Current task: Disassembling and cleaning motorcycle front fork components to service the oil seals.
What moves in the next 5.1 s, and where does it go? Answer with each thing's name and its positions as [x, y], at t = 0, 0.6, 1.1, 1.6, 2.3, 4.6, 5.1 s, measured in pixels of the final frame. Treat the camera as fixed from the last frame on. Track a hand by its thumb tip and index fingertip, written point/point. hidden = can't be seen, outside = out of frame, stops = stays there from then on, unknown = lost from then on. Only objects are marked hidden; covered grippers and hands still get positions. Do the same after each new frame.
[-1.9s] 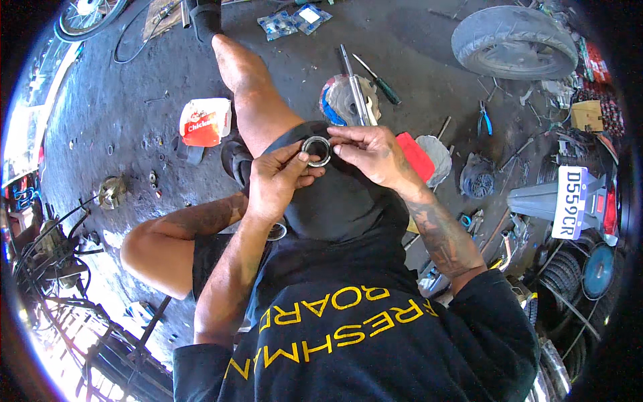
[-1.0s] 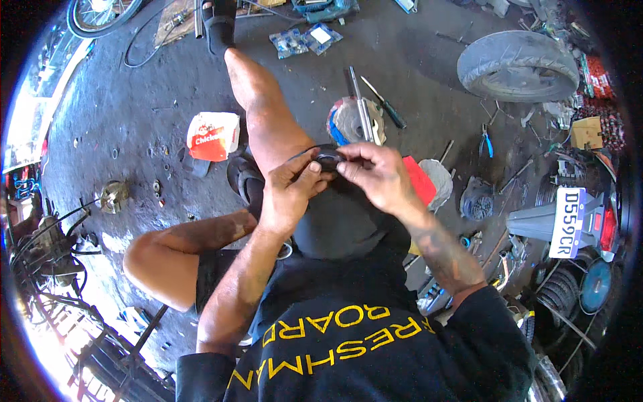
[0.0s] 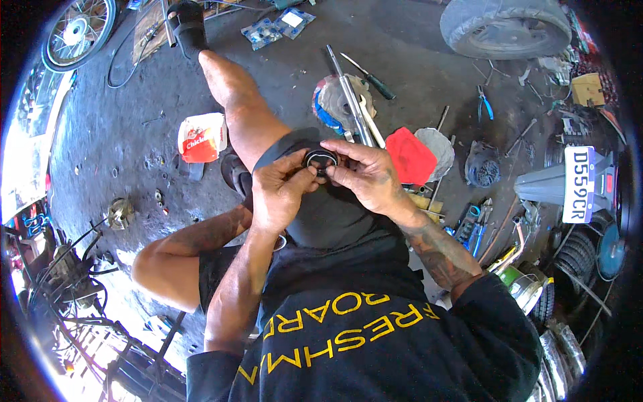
left hand: [311, 167]/[312, 152] [307, 166]/[311, 164] [308, 166]/[309, 163] [315, 170]/[315, 165] [250, 149]/[250, 150] [108, 269]/[112, 273] [31, 156]/[36, 162]
right hand: [329, 171]/[324, 144] [325, 158]/[322, 147] [334, 160]/[326, 151] [334, 169]/[335, 162] [381, 153]/[379, 146] [514, 124]/[504, 130] unknown

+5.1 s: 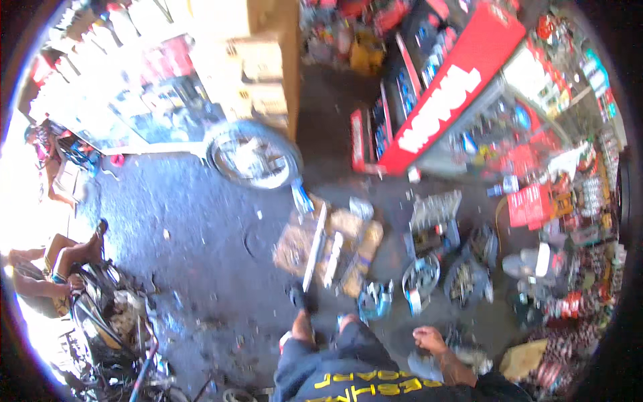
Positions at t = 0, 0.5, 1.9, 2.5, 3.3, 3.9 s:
translucent white plastic bag: hidden hidden hidden hidden outside [319, 12]
left hand: [234, 345]/[232, 346] [232, 205]/[231, 212] outside outside outside [327, 15]/[329, 16]
right hand: [415, 338]/[414, 338] [387, 171]/[388, 172] [356, 2]/[357, 4] outside [269, 3]/[270, 5] [316, 11]/[320, 17]

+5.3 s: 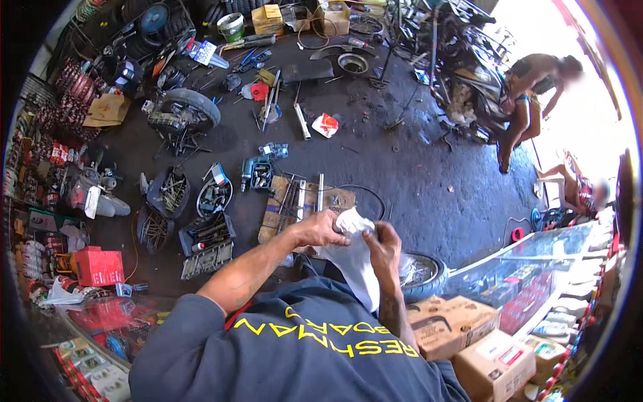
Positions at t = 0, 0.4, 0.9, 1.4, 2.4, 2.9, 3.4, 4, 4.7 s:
chrome inner fork tube: [271, 97] [271, 97] [271, 97] [271, 97] [267, 120] [251, 123] [254, 73] [286, 119] [306, 91]
translucent white plastic bag: [354, 253] [299, 133] [281, 115] [274, 112] [315, 109] [342, 93] [364, 81] [339, 55] [338, 51]
left hand: [349, 250]/[349, 244] [285, 127]/[281, 120] [273, 120]/[267, 124] [276, 123]/[276, 131] [311, 110]/[318, 112] unknown
right hand: [366, 233]/[369, 230] [333, 108]/[342, 108] [290, 97]/[292, 102] [263, 99]/[268, 101] [270, 99]/[270, 105] [269, 103]/[268, 108] [243, 97]/[245, 102] [281, 125]/[274, 129] [314, 87]/[310, 91]

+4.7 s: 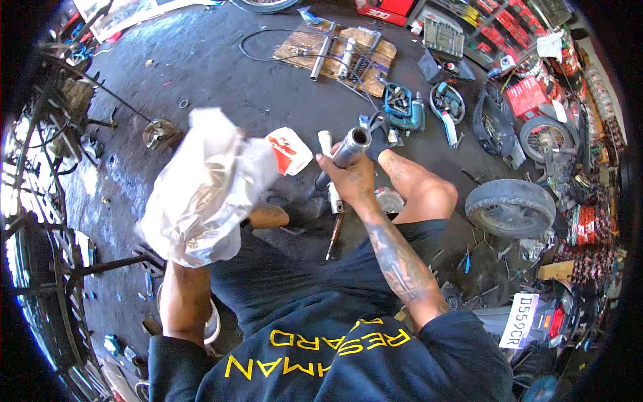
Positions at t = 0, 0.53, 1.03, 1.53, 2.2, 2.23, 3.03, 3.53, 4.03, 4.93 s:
chrome inner fork tube: [347, 153] [346, 163] [346, 163] [347, 163] [347, 163] [347, 163] [347, 163] [347, 162] [337, 163] [272, 146]
translucent white plastic bag: [206, 189] [239, 156] [273, 146] [350, 80] [350, 58] [350, 55] [337, 171] [328, 171] [350, 192] [314, 182]
left hand: [238, 210]/[227, 170] [254, 161]/[255, 111] [274, 149]/[287, 107] [356, 149]/[346, 116] [370, 119]/[355, 97] [361, 114]/[347, 89] [297, 201]/[309, 187] [358, 166]/[344, 130] [367, 162]/[354, 158] [297, 143]/[298, 146]
right hand: [322, 159]/[334, 155] [325, 171]/[342, 142] [374, 128]/[364, 128] [398, 106]/[399, 94] [361, 104]/[366, 102] [363, 105]/[367, 102] [393, 177]/[386, 164] [319, 170]/[338, 148] [382, 175]/[377, 152] [409, 277]/[411, 275]

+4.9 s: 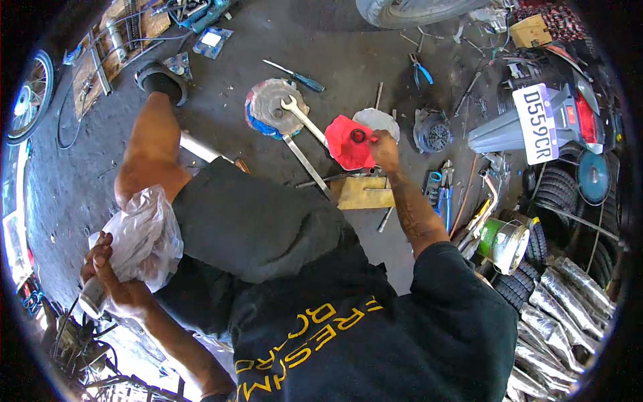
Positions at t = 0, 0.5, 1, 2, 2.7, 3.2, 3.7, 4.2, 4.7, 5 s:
black rubber fork oil seal: [358, 136] [366, 133] [250, 132] [76, 301] [83, 288] [85, 286] [89, 269] [98, 241] [95, 258] [94, 247]
chrome inner fork tube: [95, 294] [95, 291] [101, 251] [121, 202] [101, 219] [105, 216] [105, 210] [113, 181] [112, 181] [96, 200]
translucent white plastic bag: [146, 239] [146, 232] [146, 227] [125, 239] [124, 238] [128, 234] [128, 238] [155, 221] [170, 208] [146, 251]
left hand: [98, 256]/[103, 251] [104, 252]/[107, 251] [114, 220]/[112, 218] [138, 213]/[102, 192] [131, 219]/[107, 194] [135, 217]/[110, 189] [131, 216]/[107, 197] [149, 195]/[116, 171] [161, 195]/[121, 166] [133, 201]/[90, 182]
right hand: [370, 139]/[371, 134] [367, 134]/[363, 133] [284, 110]/[261, 111] [107, 288]/[71, 245] [111, 278]/[79, 227] [109, 276]/[83, 229] [112, 261]/[85, 209] [124, 222]/[91, 195] [101, 237]/[70, 177] [90, 240]/[67, 192]

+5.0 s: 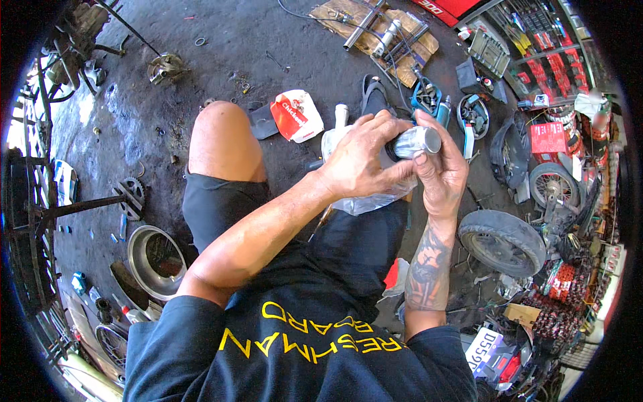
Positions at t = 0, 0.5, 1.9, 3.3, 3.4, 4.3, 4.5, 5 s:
black rubber fork oil seal: [393, 148] [390, 145] [405, 139] [344, 121] [341, 127] [280, 108] [303, 115] [294, 123]
chrome inner fork tube: [411, 143] [409, 138] [427, 131] [330, 99] [326, 105] [260, 91] [282, 96] [283, 109]
translucent white plastic bag: [370, 189] [371, 173] [383, 161] [310, 165] [316, 169] [295, 149] [303, 159] [323, 144]
left hand: [408, 176]/[409, 126] [408, 166]/[404, 125] [380, 153]/[368, 152] [358, 99]/[342, 87] [357, 106]/[341, 93] [289, 75]/[276, 77] [311, 80]/[296, 81] [303, 99]/[292, 90]
right hand: [417, 157]/[425, 119] [403, 149]/[407, 121] [408, 124]/[414, 117] [336, 144]/[325, 134] [341, 141]/[324, 134] [331, 141]/[312, 130] [316, 132]/[299, 125] [327, 193]/[329, 192]

